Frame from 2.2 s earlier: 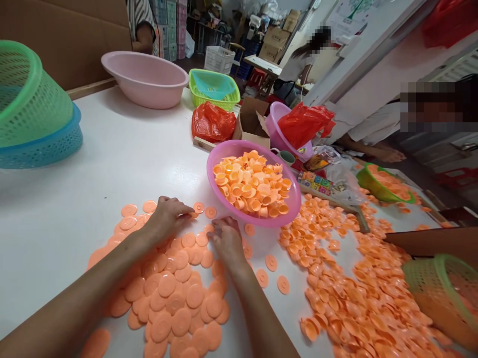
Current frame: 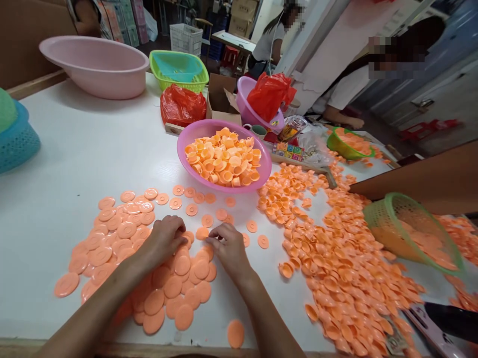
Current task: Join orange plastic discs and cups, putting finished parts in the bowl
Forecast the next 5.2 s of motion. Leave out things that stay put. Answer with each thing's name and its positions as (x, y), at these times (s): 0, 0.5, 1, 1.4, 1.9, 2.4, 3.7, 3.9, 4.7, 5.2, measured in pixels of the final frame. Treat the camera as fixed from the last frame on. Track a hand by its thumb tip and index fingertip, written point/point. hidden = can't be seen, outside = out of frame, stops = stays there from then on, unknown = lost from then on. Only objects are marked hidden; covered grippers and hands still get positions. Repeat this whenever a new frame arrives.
orange plastic disc: (235, 333) (235, 333) (235, 333) (235, 333) (235, 333) (235, 333) (253, 290) stops
orange plastic disc: hidden hidden hidden hidden hidden (247, 294) (251, 265) stops
orange plastic disc: (187, 237) (183, 223) (189, 234) stops
left hand: (183, 235)/(183, 235) (181, 228)/(181, 235) (167, 225)/(172, 226) (178, 225)/(183, 219) (208, 259)/(212, 263) (216, 283)/(218, 285) (174, 269)/(182, 259) (187, 275)/(192, 260) (187, 268)/(194, 271) (170, 276)/(167, 271)
right hand: (213, 237)/(212, 241) (206, 230)/(198, 230) (217, 241)/(208, 241) (221, 256)/(214, 250) (235, 261)/(227, 264) (255, 299)/(254, 292) (238, 305)/(231, 302) (207, 313)/(203, 305) (223, 270)/(210, 270) (196, 325)/(197, 319)

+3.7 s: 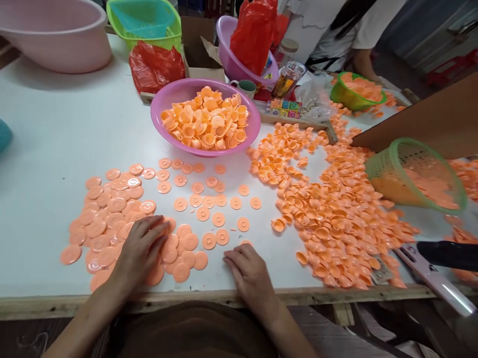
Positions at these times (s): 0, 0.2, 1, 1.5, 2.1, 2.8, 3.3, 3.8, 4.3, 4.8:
left hand: (165, 234)/(172, 226) (180, 238)/(183, 226) (178, 232)/(185, 234) (164, 241)/(161, 237) (166, 274)/(176, 262) (168, 250)/(172, 249) (159, 244)/(170, 238) (136, 253)/(144, 247) (114, 222)/(123, 213) (118, 206)/(120, 208)
right hand: (229, 257)/(222, 256) (202, 266)/(197, 261) (213, 230)/(202, 232) (193, 277)/(192, 272) (217, 277)/(214, 281) (190, 257)/(188, 254) (220, 258)/(207, 253) (214, 257)/(207, 261) (155, 217)/(148, 217) (163, 204)/(161, 210)

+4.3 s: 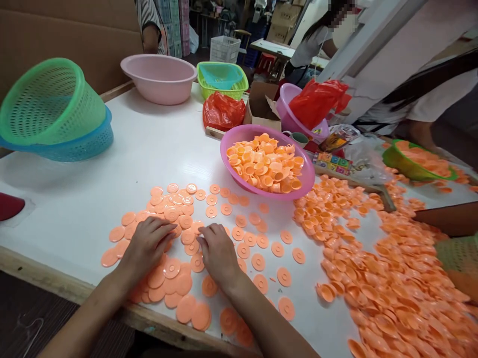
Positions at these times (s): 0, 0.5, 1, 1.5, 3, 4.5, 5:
left hand: (171, 234)/(179, 228) (176, 219)/(177, 221) (186, 225)/(187, 232) (182, 236)/(183, 240) (169, 179)/(174, 178) unknown
right hand: (203, 240)/(198, 238) (212, 228)/(209, 234) (215, 225)/(215, 221) (207, 207)/(205, 206) (203, 186)/(197, 188) (189, 208)/(187, 206) (184, 212)/(181, 211)

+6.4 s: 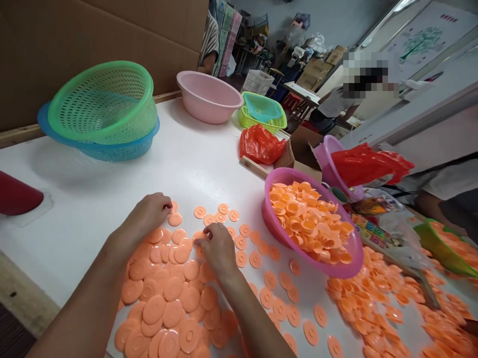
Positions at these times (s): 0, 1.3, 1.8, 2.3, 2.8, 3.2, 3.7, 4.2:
left hand: (167, 209)/(172, 213) (159, 214)/(164, 213) (168, 259)/(182, 247) (187, 253)/(188, 255) (188, 275)/(196, 275) (180, 277)/(181, 288) (185, 251)/(184, 256) (213, 295)/(224, 270)
right hand: (203, 236)/(204, 235) (238, 246)/(230, 244) (212, 264)/(212, 266) (212, 265)/(207, 265) (206, 283)/(204, 279) (215, 273)/(209, 278) (245, 300)/(236, 299) (258, 327)/(247, 319)

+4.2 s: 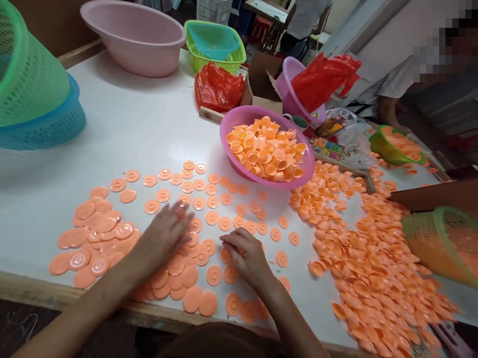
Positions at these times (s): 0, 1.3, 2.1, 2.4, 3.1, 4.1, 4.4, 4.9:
left hand: (187, 233)/(193, 213) (157, 256)/(164, 244) (160, 277)/(163, 265) (162, 269)/(166, 274) (146, 287)/(154, 281) (135, 269)/(156, 250) (143, 283)/(166, 274) (158, 239)/(161, 229)
right hand: (226, 242)/(217, 240) (188, 226)/(187, 232) (197, 266)/(187, 270) (199, 265)/(194, 272) (178, 298)/(172, 302) (192, 285)/(176, 289) (197, 291)/(189, 300) (182, 248)/(173, 250)

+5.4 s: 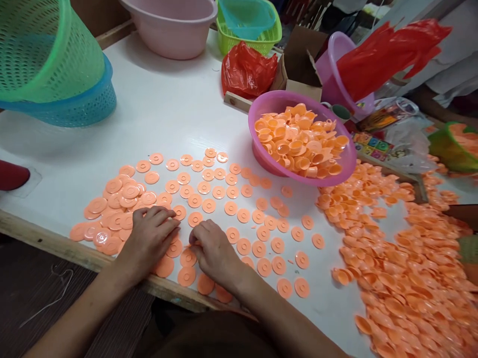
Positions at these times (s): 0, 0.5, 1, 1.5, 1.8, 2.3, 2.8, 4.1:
left hand: (178, 228)/(183, 230) (201, 279)/(204, 278) (199, 283)/(197, 289) (200, 285)/(202, 291) (201, 285)/(200, 298) (210, 284)/(223, 285) (225, 277)/(236, 272) (318, 244)/(321, 246)
right hand: (201, 241)/(193, 241) (232, 276)/(223, 278) (237, 290)/(229, 282) (239, 293)/(225, 290) (241, 300)/(233, 310) (243, 302)/(232, 311) (309, 304)/(292, 296) (339, 254)/(327, 255)

